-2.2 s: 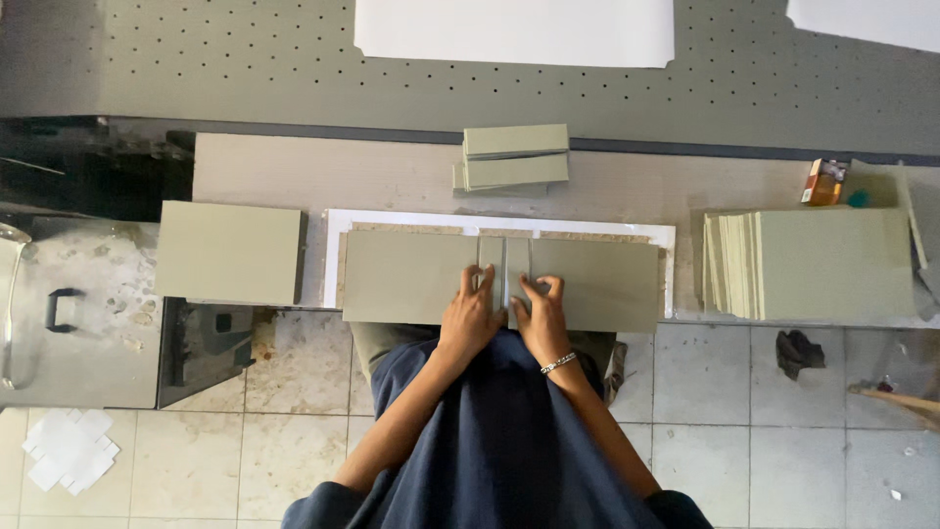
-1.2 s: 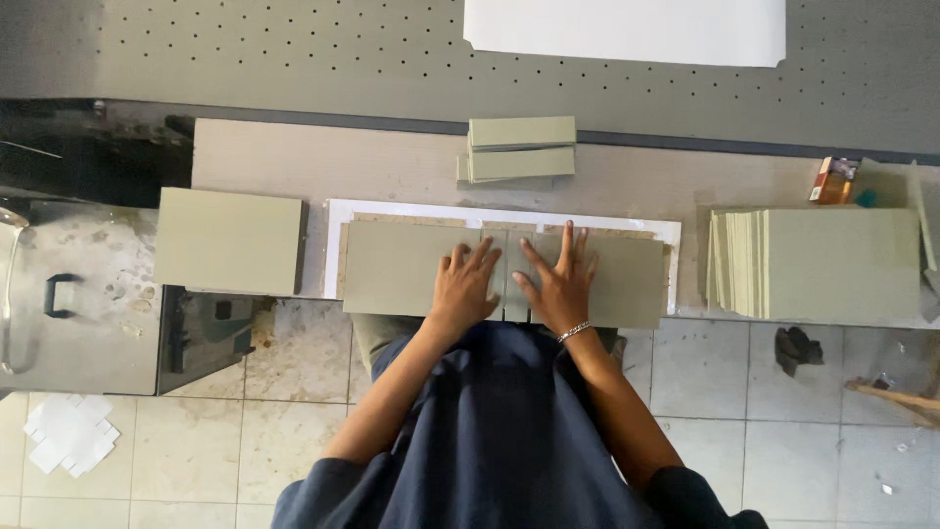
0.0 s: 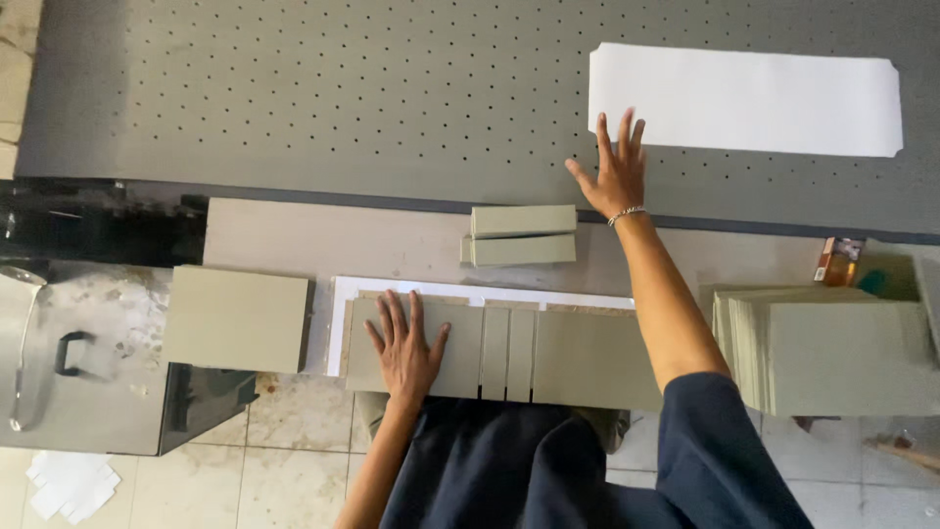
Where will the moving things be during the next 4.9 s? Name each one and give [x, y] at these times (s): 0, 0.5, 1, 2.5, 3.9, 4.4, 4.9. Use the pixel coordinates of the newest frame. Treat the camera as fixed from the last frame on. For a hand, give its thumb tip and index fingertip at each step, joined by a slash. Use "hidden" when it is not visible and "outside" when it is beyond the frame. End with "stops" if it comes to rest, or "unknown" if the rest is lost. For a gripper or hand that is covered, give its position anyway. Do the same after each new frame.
red printed cover sheet with white back: [745, 100] [720, 156] [666, 242] [518, 369] [511, 355] stops
left hand: [450, 328]/[413, 292] [506, 269]/[510, 246] [578, 200]/[593, 210] [334, 344]/[351, 307] [347, 335]/[355, 307] stops
right hand: [569, 164]/[602, 117] [616, 175]/[645, 137] [664, 307]/[692, 290] [674, 363]/[678, 334] [667, 354]/[671, 331] stops

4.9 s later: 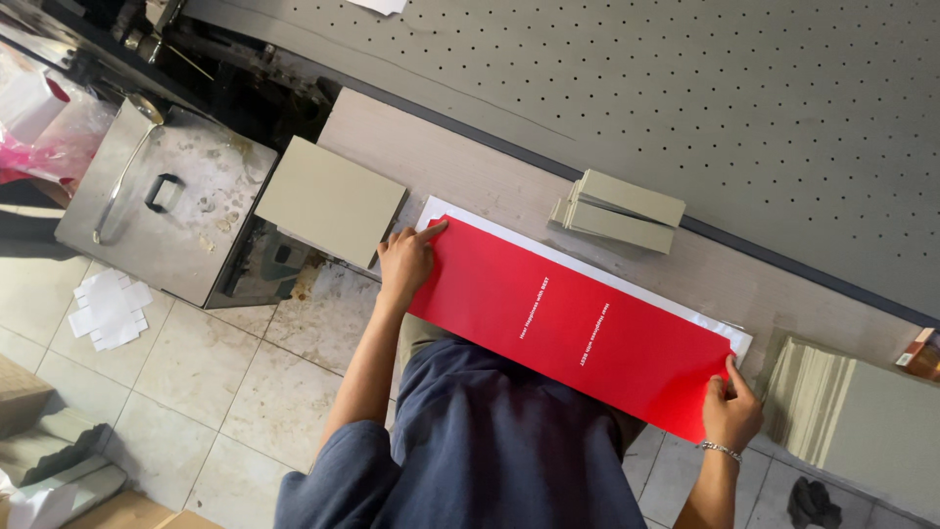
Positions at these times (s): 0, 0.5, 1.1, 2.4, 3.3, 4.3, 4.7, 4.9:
red printed cover sheet with white back: [566, 322] [564, 320] [569, 322] [562, 322] [566, 314] [574, 274] [589, 279] [595, 270]
left hand: [420, 248]/[443, 223] [418, 247]/[442, 222] [594, 327]/[604, 301] [589, 339]/[605, 308] [526, 328]/[542, 287] [556, 301]/[568, 282] [475, 258]/[484, 250] [447, 224]/[445, 213]
right hand: [719, 380]/[729, 357] [719, 380]/[729, 358] [719, 381]/[735, 358] [679, 331]/[726, 310] [623, 359]/[672, 322] [716, 360]/[716, 346] [764, 369]/[760, 354] [783, 362]/[790, 352]

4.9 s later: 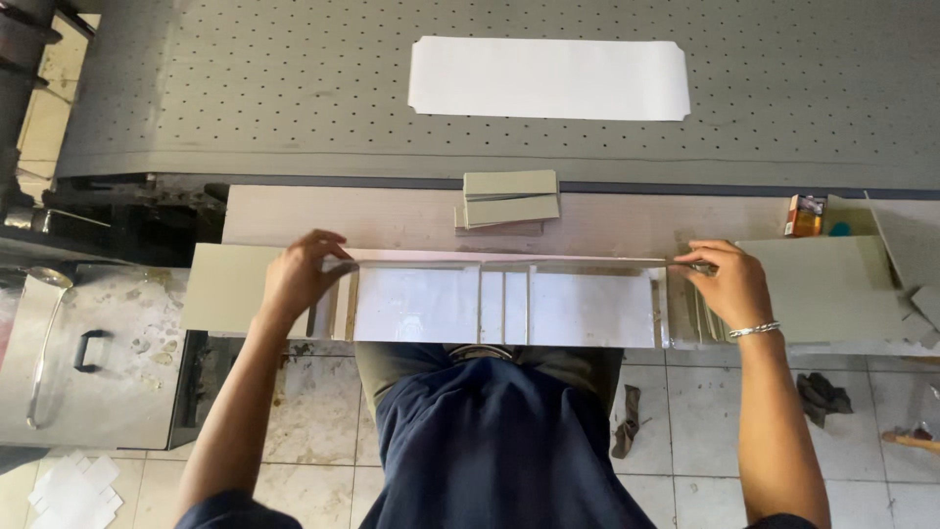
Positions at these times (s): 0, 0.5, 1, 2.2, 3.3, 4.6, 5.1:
red printed cover sheet with white back: [507, 260] [509, 206] [426, 194] [591, 84] stops
large grey cardboard panel: hidden [401, 207] [299, 201] [515, 88] stops
large grey cardboard panel: hidden [618, 216] [553, 199] [656, 82] stops
narrow grey cardboard strip: hidden [493, 206] [411, 193] [581, 84] stops
narrow grey cardboard strip: hidden [523, 207] [443, 193] [604, 82] stops
large grey cardboard panel: [825, 289] [825, 289] [825, 289] [825, 289] [651, 319] [598, 311] [594, 311]
left hand: [351, 269]/[346, 261] [337, 211]/[323, 190] [248, 192]/[231, 186] [442, 341]/[427, 301] [457, 340]/[434, 299] [278, 353]/[273, 298] [294, 341]/[283, 299]
right hand: [677, 271]/[678, 260] [680, 228]/[693, 209] [642, 164]/[652, 165] [652, 316]/[649, 307] [632, 351]/[599, 326] [554, 358]/[549, 328] [548, 370]/[547, 330]

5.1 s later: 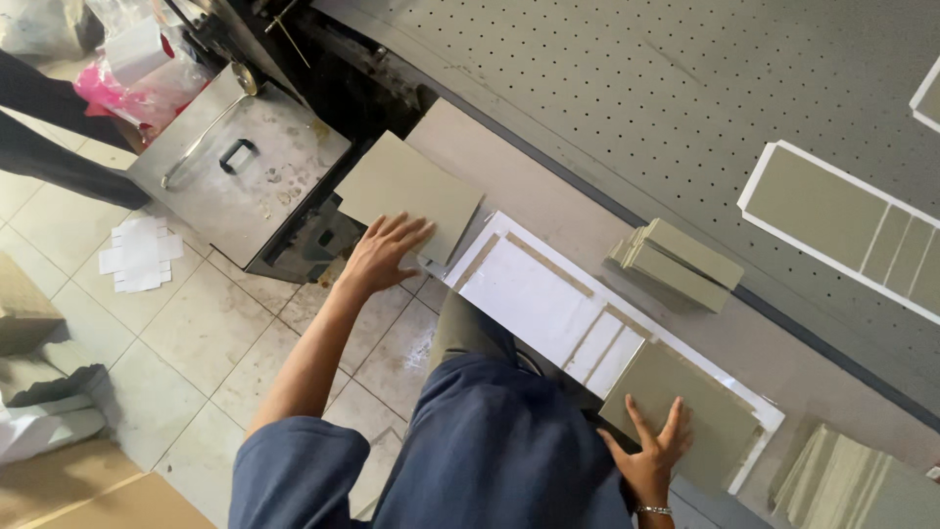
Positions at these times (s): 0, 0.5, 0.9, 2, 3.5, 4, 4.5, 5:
large grey cardboard panel: [408, 198] [491, 254] [523, 310] [534, 305] stops
narrow grey cardboard strip: [680, 278] [680, 278] [680, 278] [670, 278] [598, 348] stops
narrow grey cardboard strip: [695, 253] [695, 253] [695, 253] [679, 248] [614, 364] [608, 364] [616, 366] [616, 366]
left hand: [415, 264]/[432, 225] [469, 309]/[515, 296] [524, 360]/[549, 355] [634, 274]/[654, 270] [587, 379]/[605, 353] [585, 367]/[604, 344] [592, 346]/[612, 318] [565, 297]/[571, 252]
right hand: [601, 435]/[628, 402] [600, 433]/[628, 400] [597, 430]/[629, 396] [694, 278]/[706, 254] [593, 389]/[614, 369] [607, 377]/[615, 365] [656, 375]/[716, 358] [649, 370]/[727, 350]

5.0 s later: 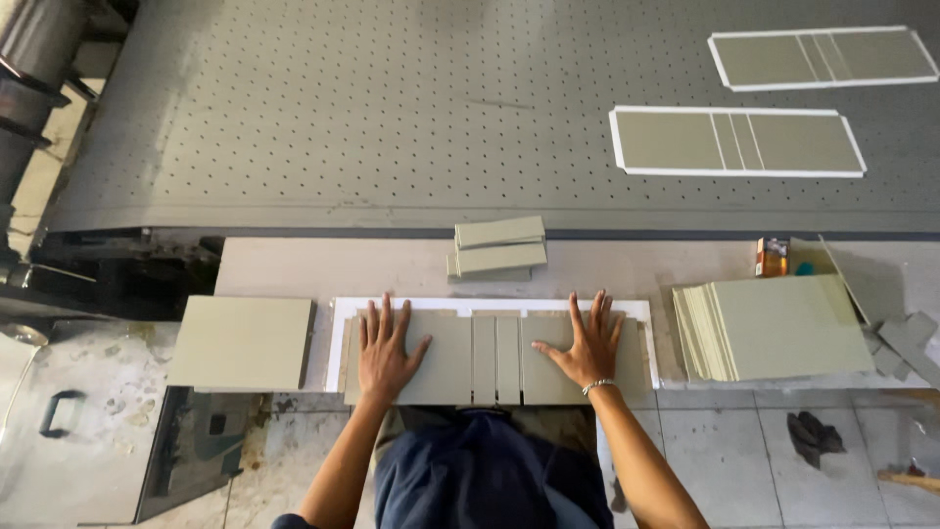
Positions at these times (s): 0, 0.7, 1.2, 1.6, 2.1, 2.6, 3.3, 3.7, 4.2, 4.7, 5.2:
right hand: [535, 348]/[573, 294] [537, 345]/[571, 298] [539, 344]/[572, 298] [538, 346]/[569, 300] [547, 342]/[572, 302] [545, 343]/[570, 300] [548, 337]/[572, 298] [550, 335]/[574, 298] [634, 318]/[624, 298] [429, 202]/[422, 175] [352, 207]/[330, 158]

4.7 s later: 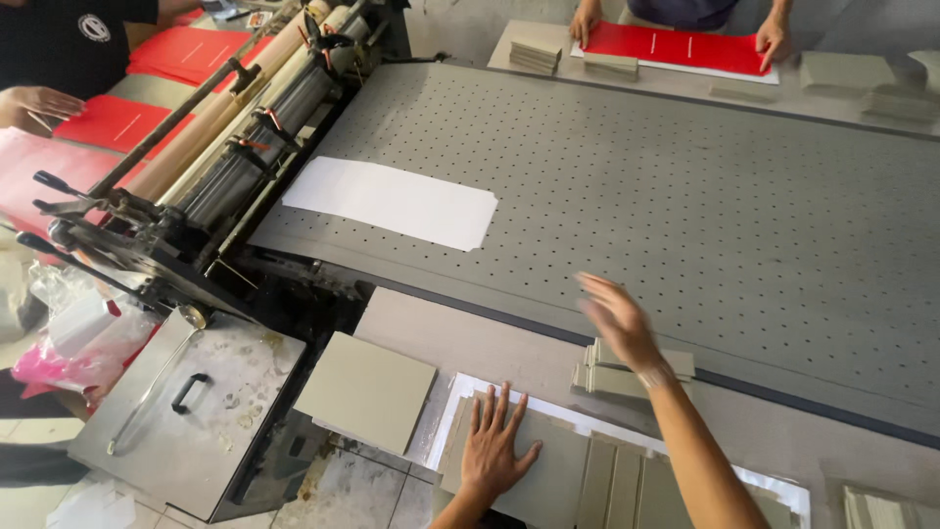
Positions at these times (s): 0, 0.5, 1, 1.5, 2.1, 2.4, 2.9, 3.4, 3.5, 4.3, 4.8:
red printed cover sheet with white back: [389, 203] [389, 203] [475, 277] [651, 310] [622, 500] [625, 505] [621, 503] [615, 502] [615, 503] [606, 496] [608, 496]
left hand: [541, 444]/[527, 392] [535, 442]/[517, 392] [493, 399]/[444, 365] [488, 396]/[480, 358] [453, 430]/[463, 419] [457, 429]/[467, 409] [455, 432]/[465, 409] [450, 432]/[462, 410] [448, 433]/[460, 410] [452, 425]/[465, 402] [456, 424]/[466, 399]
right hand: [590, 310]/[585, 281] [494, 284]/[489, 237] [514, 270]/[487, 273] unknown

